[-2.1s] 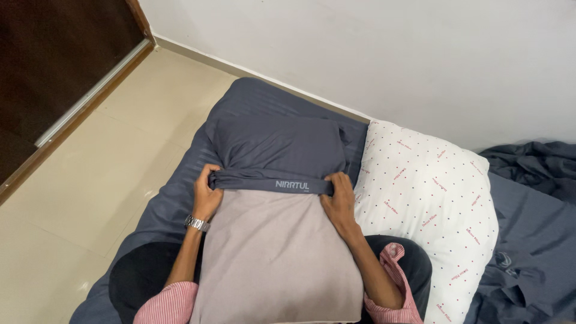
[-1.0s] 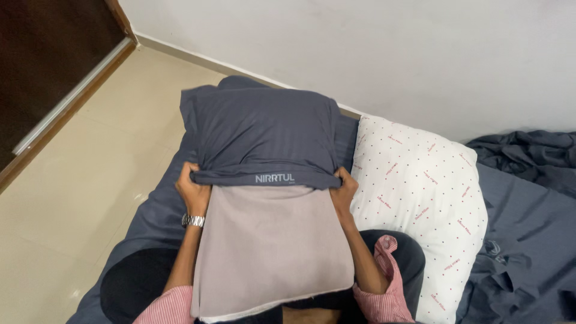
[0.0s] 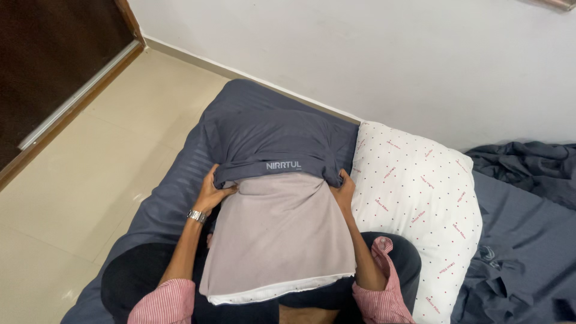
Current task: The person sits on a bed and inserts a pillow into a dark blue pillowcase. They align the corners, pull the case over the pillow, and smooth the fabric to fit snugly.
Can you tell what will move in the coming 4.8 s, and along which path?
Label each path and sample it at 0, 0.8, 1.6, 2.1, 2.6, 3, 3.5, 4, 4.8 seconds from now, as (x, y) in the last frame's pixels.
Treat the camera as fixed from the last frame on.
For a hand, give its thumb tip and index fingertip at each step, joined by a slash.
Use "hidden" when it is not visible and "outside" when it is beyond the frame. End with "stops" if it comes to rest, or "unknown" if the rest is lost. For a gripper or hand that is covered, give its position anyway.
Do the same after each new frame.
dark blue pillowcase: (274, 144) (275, 124) (276, 138) (274, 143) (277, 144) (274, 139) (270, 143) (265, 138) (261, 147)
beige-covered pillow: (279, 236) (276, 230) (275, 223) (274, 233) (274, 231) (275, 230) (271, 233) (264, 227) (255, 233)
left hand: (239, 189)/(229, 169) (216, 172)/(204, 166) (216, 174)/(212, 172) (234, 183)/(239, 169) (215, 188)/(215, 173) (217, 184)/(211, 167) (214, 177)/(215, 173) (215, 176)/(212, 171) (222, 167)/(218, 161)
right hand: (328, 177)/(336, 180) (346, 171)/(346, 164) (333, 177)/(337, 176) (314, 190)/(315, 179) (335, 194)/(332, 180) (328, 203)/(330, 186) (324, 186)/(334, 192) (322, 186)/(319, 178) (310, 197)/(314, 190)

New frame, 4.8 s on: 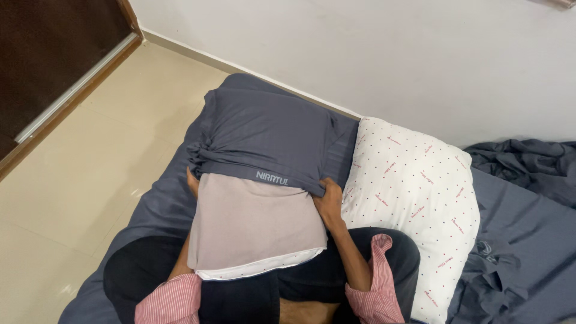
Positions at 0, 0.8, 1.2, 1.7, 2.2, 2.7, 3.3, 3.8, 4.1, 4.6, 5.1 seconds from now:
dark blue pillowcase: (265, 140) (273, 136) (275, 136) (272, 133) (271, 109) (271, 129) (271, 137) (271, 133) (274, 133) stops
beige-covered pillow: (257, 225) (260, 236) (274, 225) (264, 220) (274, 207) (254, 219) (262, 223) (266, 218) (265, 216) (267, 215) (270, 209)
left hand: (225, 159)/(220, 153) (227, 163)/(223, 154) (230, 165)/(223, 150) (224, 163)/(214, 153) (233, 164)/(231, 153) (213, 173)/(216, 158) (223, 194)/(215, 188) (207, 183)/(204, 180) (207, 179)/(201, 180) stops
right hand: (313, 190)/(317, 183) (219, 188)/(212, 181) (310, 122)/(315, 112) (265, 139)/(268, 133) (318, 103)/(318, 94) (254, 173)/(254, 153) (310, 175)/(319, 156) (317, 193)/(317, 175) (317, 186)/(321, 178) (314, 186)/(321, 181) (323, 176)/(327, 177)

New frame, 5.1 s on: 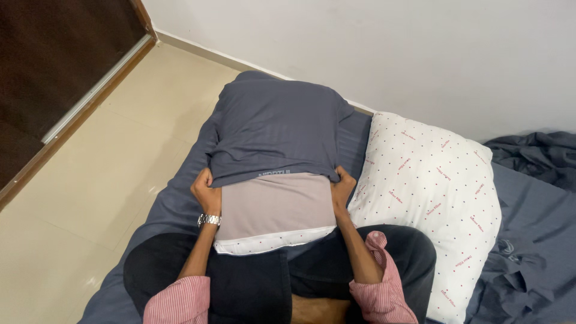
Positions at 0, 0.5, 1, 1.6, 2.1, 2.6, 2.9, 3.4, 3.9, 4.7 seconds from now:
dark blue pillowcase: (279, 131) (280, 131) (283, 132) (279, 125) (288, 120) (292, 128) (290, 124) (292, 126) (291, 129) (310, 79)
beige-covered pillow: (275, 212) (278, 215) (281, 217) (279, 211) (283, 204) (285, 212) (279, 210) (281, 201) (279, 210) (298, 209)
left hand: (213, 180)/(206, 183) (223, 177)/(218, 175) (233, 180)/(224, 171) (231, 172)/(226, 160) (229, 180)/(227, 161) (235, 193)/(239, 182) (229, 218)/(234, 185) (227, 192)/(228, 182) (253, 194)/(252, 178) (325, 170)/(325, 132)
right hand: (330, 176)/(334, 177) (323, 184)/(325, 176) (341, 179)/(344, 179) (319, 179)/(322, 177) (334, 174)/(335, 169) (342, 195)/(340, 178) (331, 211)/(335, 182) (336, 183)/(344, 185) (311, 194)/(316, 177) (356, 249)/(329, 234)

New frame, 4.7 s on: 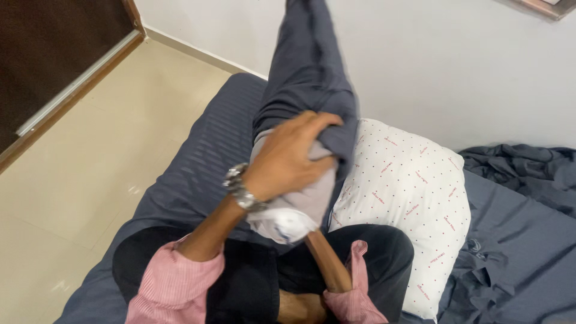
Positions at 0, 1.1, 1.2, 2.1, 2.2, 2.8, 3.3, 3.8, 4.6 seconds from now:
dark blue pillowcase: (308, 86) (276, 123) (277, 127) (277, 147) (272, 144) (277, 143) (282, 132) (281, 138) (278, 140)
beige-covered pillow: (292, 205) (269, 216) (268, 218) (256, 233) (262, 233) (265, 230) (275, 214) (267, 215) (255, 216)
left hand: (321, 166)/(322, 132) (282, 161)/(291, 150) (278, 163)/(288, 155) (208, 186)/(213, 184) (207, 199)/(211, 198) (227, 192)/(229, 180) (224, 181)/(227, 163) (232, 172)/(227, 154) (231, 167)/(225, 165)
right hand: (344, 246)/(319, 233) (292, 178)/(293, 165) (296, 184)/(293, 170) (286, 222)/(288, 209) (298, 210)/(300, 199) (300, 218)/(300, 206) (317, 197)/(317, 187) (296, 193)/(294, 177) (277, 233)/(285, 198)

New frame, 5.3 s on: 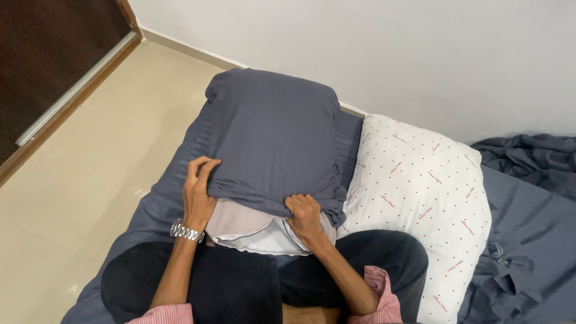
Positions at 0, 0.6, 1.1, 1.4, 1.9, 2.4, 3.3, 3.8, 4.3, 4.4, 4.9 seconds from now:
beige-covered pillow: (259, 228) (266, 230) (267, 231) (269, 229) (270, 232) (267, 222) (269, 233) (272, 234) (259, 244) (259, 248) (266, 240)
left hand: (222, 183)/(219, 162) (219, 193)/(218, 177) (214, 196)/(206, 169) (214, 181)/(193, 171) (217, 186)/(213, 172) (216, 178)/(211, 170) (207, 210)/(196, 185) (226, 207)/(230, 187) (248, 217)/(248, 210) (253, 221)/(248, 216) (249, 194)/(232, 207)
right hand: (288, 215)/(291, 208) (309, 205)/(306, 192) (325, 197)/(321, 179) (329, 200)/(331, 176) (321, 190)/(328, 175) (327, 186)/(338, 167) (338, 222)/(333, 198) (321, 209)/(313, 193) (276, 225)/(277, 215) (277, 227)/(278, 217) (291, 207)/(299, 190)

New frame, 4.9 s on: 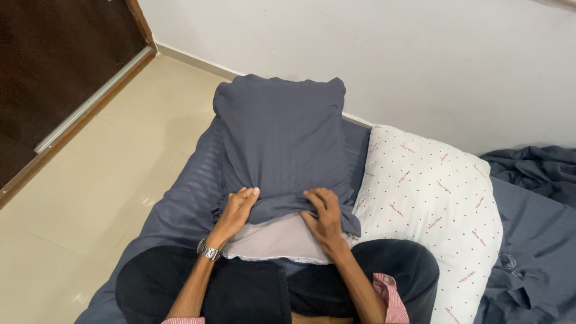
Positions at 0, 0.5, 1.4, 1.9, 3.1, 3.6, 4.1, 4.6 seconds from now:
beige-covered pillow: (276, 240) (286, 237) (286, 234) (289, 238) (275, 246) (286, 237) (281, 243) (275, 243)
left hand: (260, 195)/(244, 209) (276, 214)/(277, 204) (274, 205)/(273, 204) (288, 219)/(288, 200) (279, 204)/(284, 191) (238, 198)/(238, 175) (226, 202)/(223, 185) (233, 202)/(236, 183)
right hand: (301, 209)/(309, 192) (301, 197)/(301, 203) (333, 199)/(329, 181) (317, 215)/(316, 212) (292, 226)/(296, 222) (332, 215)/(334, 217) (327, 224)/(339, 227) (337, 201)/(339, 191)

